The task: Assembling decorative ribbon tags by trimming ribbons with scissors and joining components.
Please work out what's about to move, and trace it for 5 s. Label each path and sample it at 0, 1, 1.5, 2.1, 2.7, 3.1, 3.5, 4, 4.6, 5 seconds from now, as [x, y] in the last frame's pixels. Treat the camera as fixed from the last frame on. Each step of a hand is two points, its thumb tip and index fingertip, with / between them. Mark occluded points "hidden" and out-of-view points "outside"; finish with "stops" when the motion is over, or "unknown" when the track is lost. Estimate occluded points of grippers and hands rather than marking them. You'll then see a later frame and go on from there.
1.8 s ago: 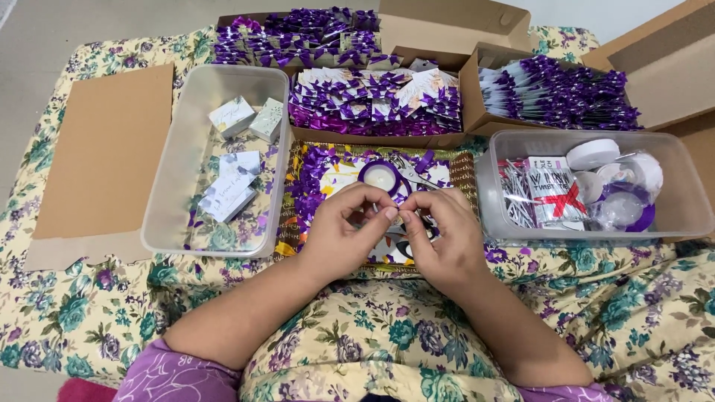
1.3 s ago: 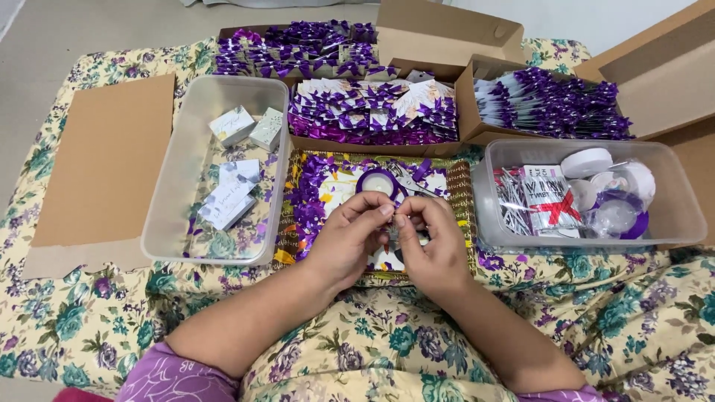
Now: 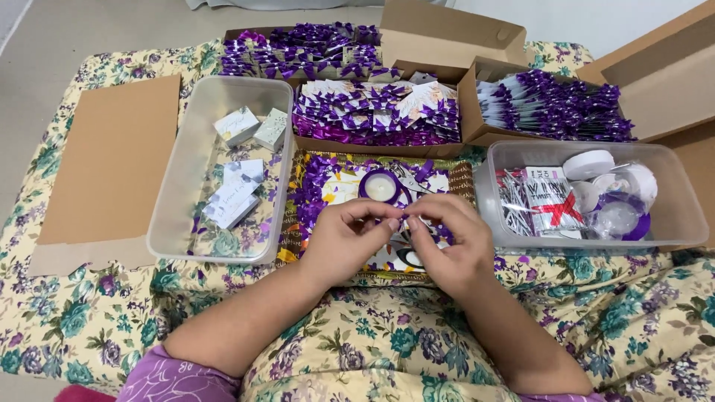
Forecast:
small purple ribbon piece: [403, 217] [403, 224] [401, 223] [390, 213] [391, 227] [392, 218] [386, 223] [399, 234] [396, 226] [394, 223]
left hand: [393, 229]/[399, 218] [397, 223]/[401, 220] [398, 224]/[393, 221] [377, 205]/[392, 199] [384, 216]/[390, 214] [384, 222]/[389, 217] [376, 221]/[384, 225] [389, 245]/[398, 243] [386, 225]/[394, 219] [389, 221]/[392, 219]
right hand: [413, 219]/[409, 213] [407, 224]/[405, 228] [410, 223]/[402, 227] [395, 229]/[391, 231] [397, 235]/[390, 242] [402, 238]/[394, 237] [392, 241]/[385, 237] [412, 234]/[402, 226] [400, 232]/[394, 229] [397, 230]/[392, 235]

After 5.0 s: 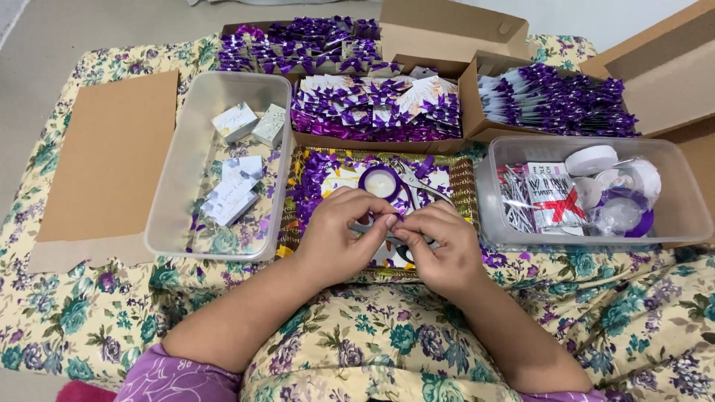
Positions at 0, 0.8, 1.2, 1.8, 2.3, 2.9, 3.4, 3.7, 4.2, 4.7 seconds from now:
pale blue floral gift tag: [226, 197] [226, 197] [226, 197] [226, 197] [233, 191] [233, 200] [231, 203] [226, 203] [231, 169] [401, 215]
metal hole punch pliers: [417, 182] [417, 182] [417, 182] [417, 182] [417, 182] [417, 182] [417, 182] [417, 182] [418, 183] [428, 191]
left hand: [390, 215]/[393, 214] [389, 224]/[394, 210] [387, 220]/[394, 218] [384, 217]/[388, 210] [236, 192]/[219, 169] [220, 203]/[214, 200] [219, 205]/[215, 204] [206, 210]/[214, 210] [202, 169]/[204, 168] [398, 242]/[395, 199]
right hand: [398, 224]/[393, 230] [407, 219]/[406, 214] [404, 220]/[400, 218] [402, 223]/[398, 223] [405, 223]/[406, 216] [414, 210]/[425, 178] [413, 213]/[425, 180] [408, 216]/[426, 181] [414, 216]/[431, 179] [433, 219]/[441, 193]

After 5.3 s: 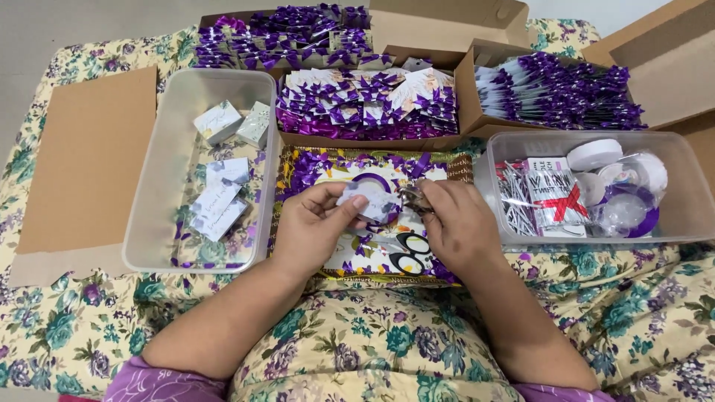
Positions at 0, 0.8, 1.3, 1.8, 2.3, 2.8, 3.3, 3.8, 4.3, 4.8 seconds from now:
small purple ribbon piece: hidden hidden hidden hidden hidden hidden [410, 207] [397, 211] [391, 215] [388, 215]
pale blue floral gift tag: [370, 202] [372, 207] [372, 208] [362, 201] [343, 194] [355, 200] [374, 222] [376, 223] [376, 230] [367, 225]
left hand: [358, 202]/[356, 193] [363, 211]/[366, 196] [363, 212]/[367, 198] [356, 206]/[355, 189] [355, 197]/[348, 172] [364, 206]/[359, 180] [377, 228]/[380, 204] [379, 230]/[381, 204] [381, 234]/[382, 213] [373, 215]/[375, 209]
right hand: [427, 206]/[419, 183] [425, 207]/[425, 207] [425, 211]/[428, 210] [407, 218]/[427, 200] [416, 210]/[402, 193] [372, 244]/[366, 243] [418, 206]/[423, 203] [406, 213]/[403, 209] [400, 219]/[399, 210] [410, 219]/[390, 235]

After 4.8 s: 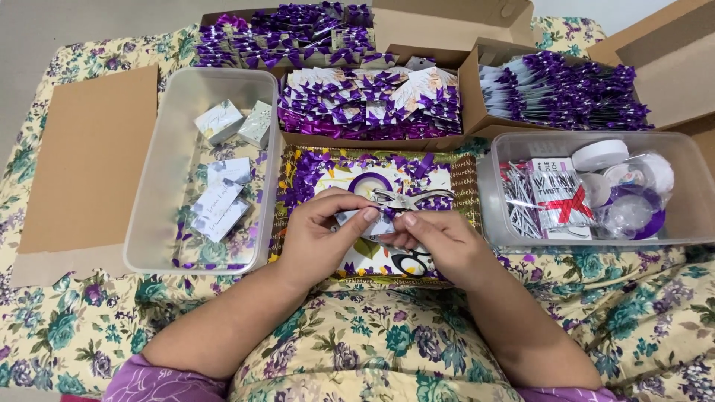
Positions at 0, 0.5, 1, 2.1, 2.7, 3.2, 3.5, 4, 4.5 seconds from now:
small purple ribbon piece: [389, 213] [389, 219] [389, 221] [388, 221] [385, 219] [384, 218] [390, 222] [394, 225] [394, 228]
pale blue floral gift tag: [368, 223] [366, 228] [368, 237] [372, 240] stops
left hand: [374, 214]/[375, 207] [375, 219]/[377, 215] [374, 228]/[375, 224] [379, 232]/[381, 228] [378, 228]/[382, 225] [377, 229]/[379, 225] [376, 225]/[378, 221] [379, 229]/[382, 225] [381, 234]/[382, 229]
right hand: [410, 217]/[390, 234] [403, 252]/[389, 228] [397, 247]/[391, 234] [399, 224]/[388, 220] [396, 223]/[389, 216] [393, 226]/[389, 222] [408, 230]/[396, 210] [404, 241]/[398, 229] [411, 231]/[402, 218]

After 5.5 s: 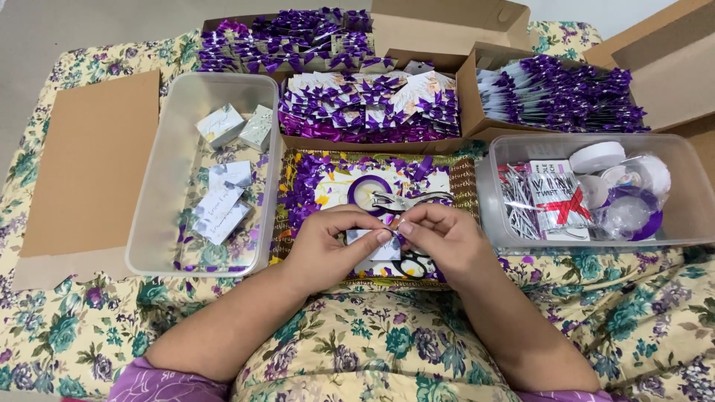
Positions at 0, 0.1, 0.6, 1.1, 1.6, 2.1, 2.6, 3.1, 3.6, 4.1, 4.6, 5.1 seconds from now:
right hand: [406, 227]/[397, 229] [405, 227]/[395, 229] [400, 222]/[393, 223] [398, 239]/[396, 231] [394, 233]/[390, 229] [402, 228]/[389, 231] [402, 230]/[392, 232] [403, 229]/[392, 231] [402, 235]/[396, 237] [395, 229]/[395, 229] [417, 215]/[397, 220] [396, 232]/[386, 233]

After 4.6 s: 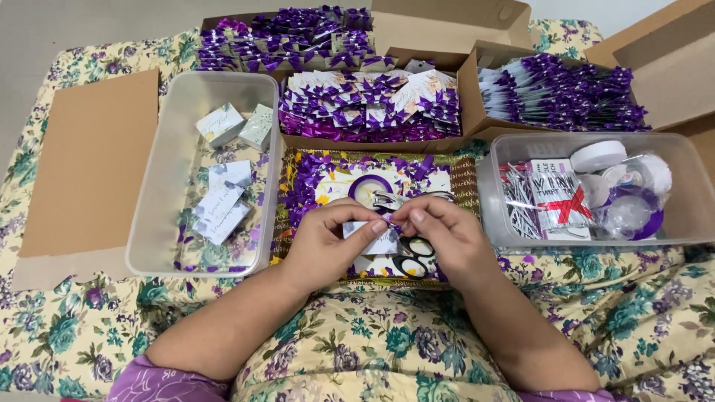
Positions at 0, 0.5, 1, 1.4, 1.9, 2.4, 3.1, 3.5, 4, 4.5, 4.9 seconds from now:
small purple ribbon piece: [390, 221] [389, 220] [401, 216] [400, 215] [538, 109] [541, 42] [519, 57] [511, 62] hidden hidden hidden
pale blue floral gift tag: [371, 238] [370, 239] [384, 228] [384, 227] [503, 109] [521, 36] [499, 63] [495, 71] [496, 81] hidden hidden
left hand: [380, 227]/[383, 225] [381, 231]/[384, 225] [385, 231]/[389, 209] [387, 232]/[388, 211] [373, 228]/[378, 188] [373, 225]/[377, 190] [373, 222]/[377, 195] [373, 223]/[378, 198] [372, 222]/[378, 200] [360, 209]/[352, 161] [379, 214]/[370, 164]
right hand: [418, 213]/[398, 218] [397, 230]/[387, 231] [419, 218]/[403, 221] [409, 218]/[401, 212] [549, 113]/[551, 104] [544, 50]/[546, 43] [533, 59]/[529, 45] [531, 55]/[519, 50] [530, 70]/[510, 64] [458, 117]/[441, 120] [392, 224]/[396, 221]

